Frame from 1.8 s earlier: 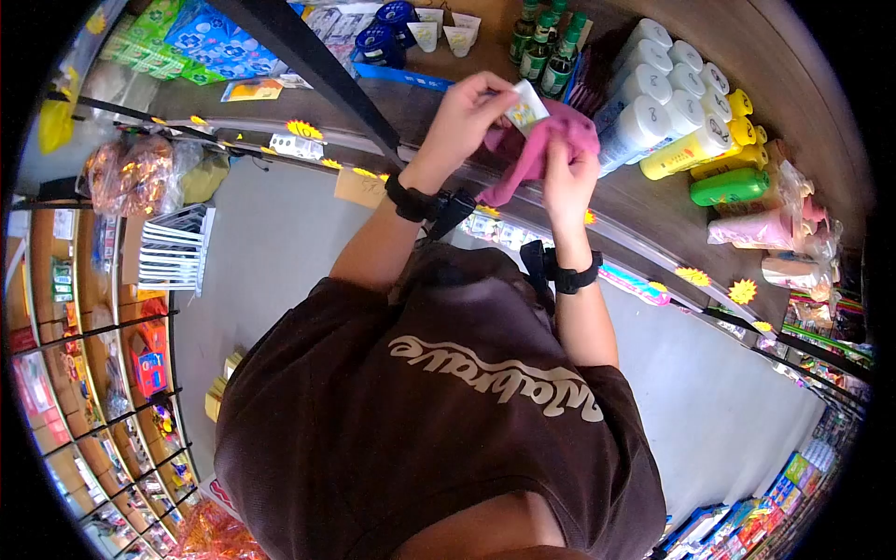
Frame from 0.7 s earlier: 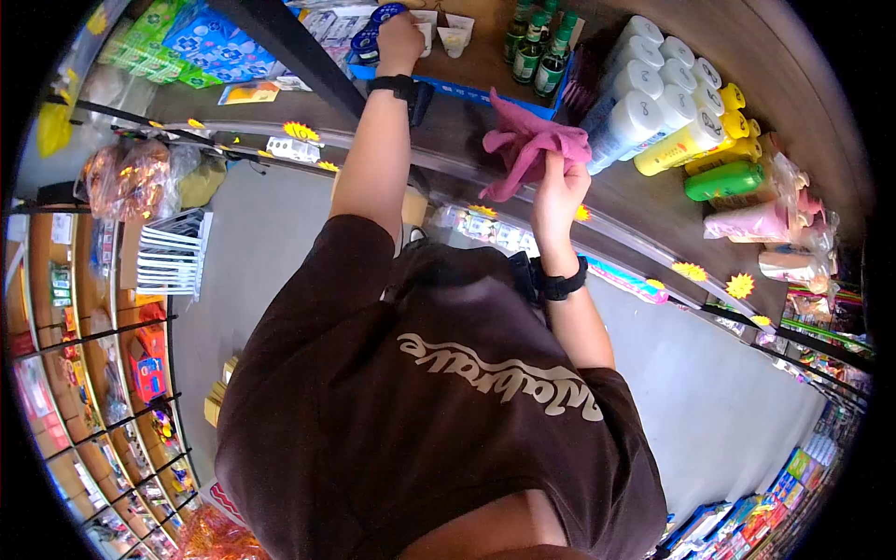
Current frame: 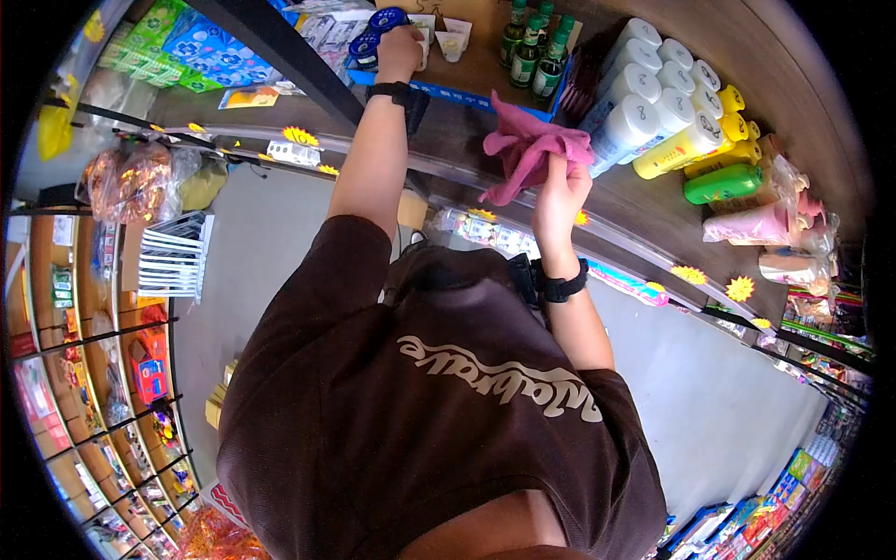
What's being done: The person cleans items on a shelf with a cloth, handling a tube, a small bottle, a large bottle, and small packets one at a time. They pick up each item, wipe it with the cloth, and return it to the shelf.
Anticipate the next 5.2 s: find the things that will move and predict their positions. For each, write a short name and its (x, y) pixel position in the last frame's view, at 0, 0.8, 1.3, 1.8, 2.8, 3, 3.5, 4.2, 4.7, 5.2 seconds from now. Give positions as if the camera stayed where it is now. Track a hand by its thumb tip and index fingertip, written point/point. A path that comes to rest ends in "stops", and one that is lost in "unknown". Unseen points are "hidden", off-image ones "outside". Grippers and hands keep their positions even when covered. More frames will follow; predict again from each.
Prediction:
pink cloth: (533, 146) (534, 150) (533, 153) (534, 153) (564, 152) (525, 133) (474, 176) (456, 203) (494, 203) (557, 180)
small green-capped glass bottle: (525, 59) (525, 59) (525, 59) (525, 59) (498, 54) (483, 79) (443, 114) (406, 170) (458, 136) (533, 124)
left hand: (413, 40)/(420, 34) (410, 44)/(415, 33) (411, 45)/(417, 37) (414, 44)/(416, 34) (481, 29)/(479, 27) (461, 55)/(471, 43) (434, 96)/(464, 78) (400, 165)/(435, 137) (436, 101)/(481, 68) (522, 149)/(526, 102)
right hand: (555, 144)/(544, 141) (560, 148)/(547, 146) (560, 149)/(547, 150) (560, 149)/(548, 147) (551, 166)/(550, 149) (511, 146)/(534, 106) (466, 157)/(488, 133) (470, 165)/(452, 137) (479, 187)/(496, 140) (555, 176)/(568, 147)

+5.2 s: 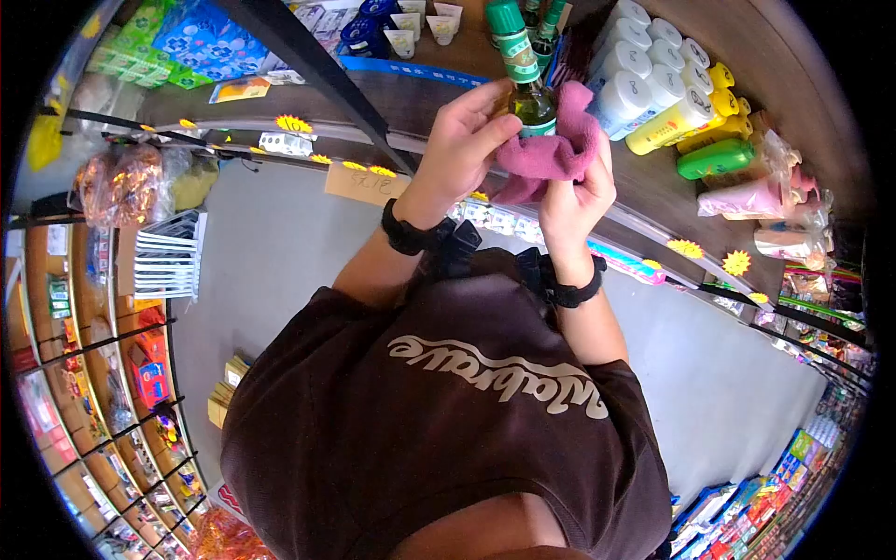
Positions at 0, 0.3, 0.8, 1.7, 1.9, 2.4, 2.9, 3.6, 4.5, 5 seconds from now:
pink cloth: (554, 148) (553, 141) (501, 122) (530, 116) (552, 109) (532, 124) (531, 122) (538, 127) (489, 138) (528, 131)
small green-capped glass bottle: (529, 95) (536, 100) (474, 73) (491, 71) (506, 90) (520, 91) (514, 94) (493, 103) (447, 58) (469, 12)
left hand: (520, 119)/(521, 75) (518, 118)/(534, 77) (452, 75)/(481, 56) (496, 95)/(498, 57) (502, 117)/(513, 70) (522, 139)/(523, 86) (522, 139)/(507, 62) (495, 135)/(475, 53) (450, 59)/(441, 35) outside
right hand: (553, 145)/(564, 117) (531, 136)/(554, 101) (497, 128)/(511, 101) (526, 118)/(524, 106) (548, 107)/(543, 93) (526, 123)/(533, 88) (527, 120)/(526, 98) (532, 128)/(524, 100) (509, 114)/(500, 100) (551, 118)/(539, 111)

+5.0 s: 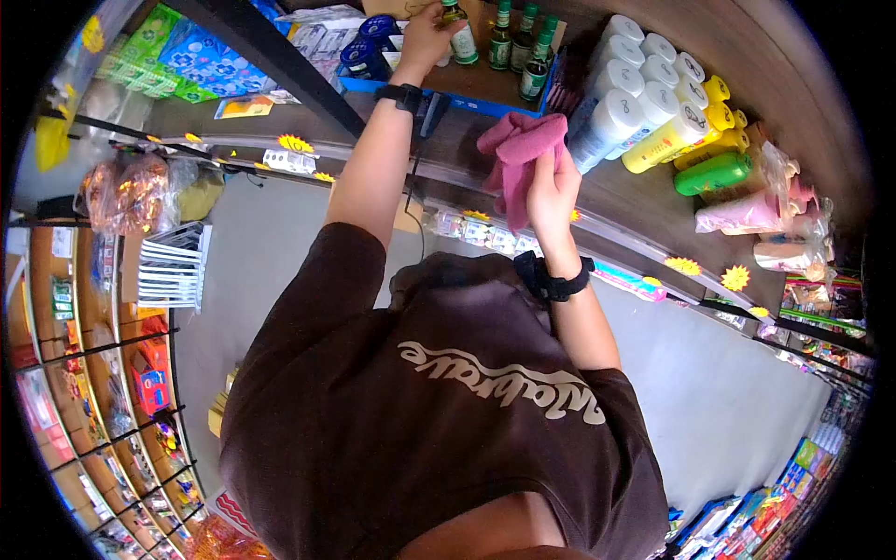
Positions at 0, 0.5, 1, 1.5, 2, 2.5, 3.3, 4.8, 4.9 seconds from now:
pink cloth: (519, 154) (519, 153) (514, 155) (522, 157) (550, 149) (521, 150) (534, 150) (479, 174) (479, 171)
small green-capped glass bottle: (535, 74) (535, 74) (535, 74) (535, 73) (510, 50) (486, 86) (520, 108) (463, 101) (462, 99)
left hand: (467, 20)/(456, 7) (476, 28)/(471, 12) (481, 27)/(470, 11) (548, 60)/(536, 39) (503, 45)/(499, 25) (477, 95)/(479, 49) (509, 136)/(507, 91) (454, 90)/(465, 60) (447, 81)/(460, 56)
right hand: (542, 140)/(530, 134) (540, 147)/(529, 138) (534, 149)/(522, 142) (541, 147)/(529, 138) (566, 145)/(559, 127) (516, 150)/(539, 109) (522, 145)/(539, 118) (487, 151)/(488, 133) (491, 150)/(487, 138)

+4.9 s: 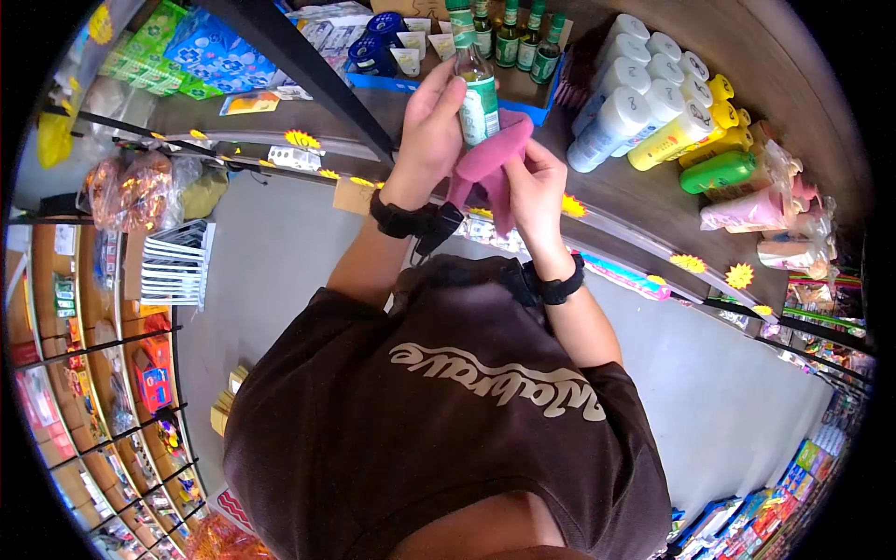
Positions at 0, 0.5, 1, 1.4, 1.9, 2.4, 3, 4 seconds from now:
pink cloth: (490, 165) (514, 156) (532, 158) stops
small green-capped glass bottle: (475, 92) (453, 50) (476, 47) (481, 47) (481, 45) (490, 47) stops
left hand: (459, 76)/(472, 51) (454, 31)/(439, 11) (480, 40)/(468, 25) (490, 42)/(470, 25) (486, 35)/(465, 21) (519, 7)/outside (517, 3)/outside (519, 1)/outside
right hand: (501, 144)/(497, 133) (536, 136)/(526, 132) (553, 144)/(543, 140) (553, 141)/(543, 137) (546, 143)/(537, 140) stops

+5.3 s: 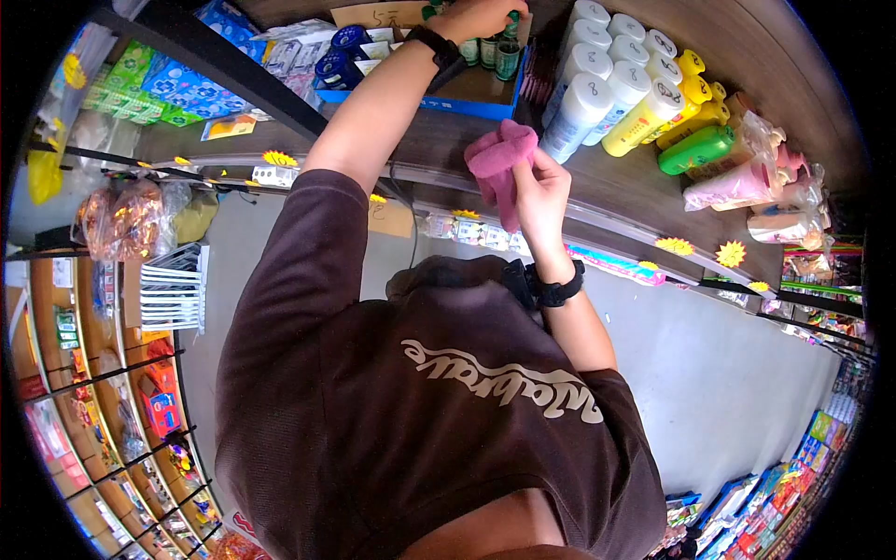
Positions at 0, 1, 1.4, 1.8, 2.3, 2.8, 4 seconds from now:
pink cloth: (500, 161) (495, 161) (508, 154) (501, 137) (486, 156) (512, 175) (465, 120)
small green-capped glass bottle: (508, 53) (489, 56) (485, 50) (473, 62) (451, 101) (480, 125) (476, 123)
left hand: (514, 15)/(526, 10) (497, 16)/(503, 12) (485, 1)/outside (435, 6)/outside (441, 64)/(440, 48) (513, 137)/(487, 84) (473, 146)/(470, 100)
right hand: (514, 147)/(506, 142) (509, 148)/(501, 142) (533, 133)/(517, 124) (510, 119)/(535, 88) (500, 132)/(497, 114) (534, 143)/(517, 131) (464, 118)/(475, 82)

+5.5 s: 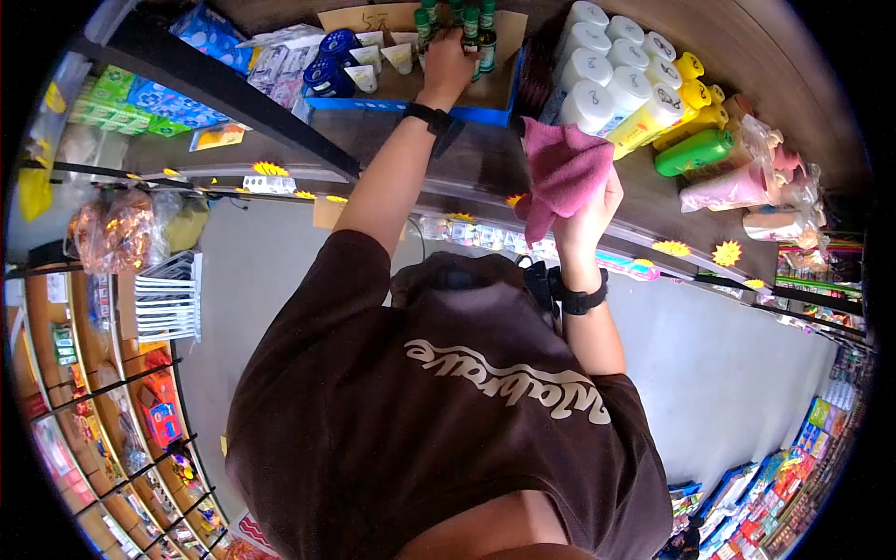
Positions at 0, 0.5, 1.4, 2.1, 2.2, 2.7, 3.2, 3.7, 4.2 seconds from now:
pink cloth: (563, 171) (554, 169) (528, 177) (528, 175) (528, 175) (528, 173) (533, 178) (605, 194) (645, 215)
small green-capped glass bottle: (424, 42) (426, 45) (439, 52) stops
large pale blue bottle with white cap: (582, 109) (582, 109) (582, 109) (582, 109) (582, 109) (582, 109) (582, 109) (575, 120) (572, 156)
left hand: (480, 51)/(467, 32) (455, 53)/(425, 31) (443, 52)/(426, 41) (467, 58)/(429, 38) (477, 60)/(443, 49) (471, 63)/(454, 62) (464, 72)/(451, 70) (569, 151)/(551, 96) (574, 175)/(555, 138)
right hand: (592, 156)/(575, 152) (582, 154)/(567, 145) (554, 159)/(539, 151) (558, 159)/(536, 150) (554, 160)/(537, 156) (555, 157)/(536, 154) (564, 163)/(542, 154) (628, 198)/(634, 174) (654, 221)/(638, 189)

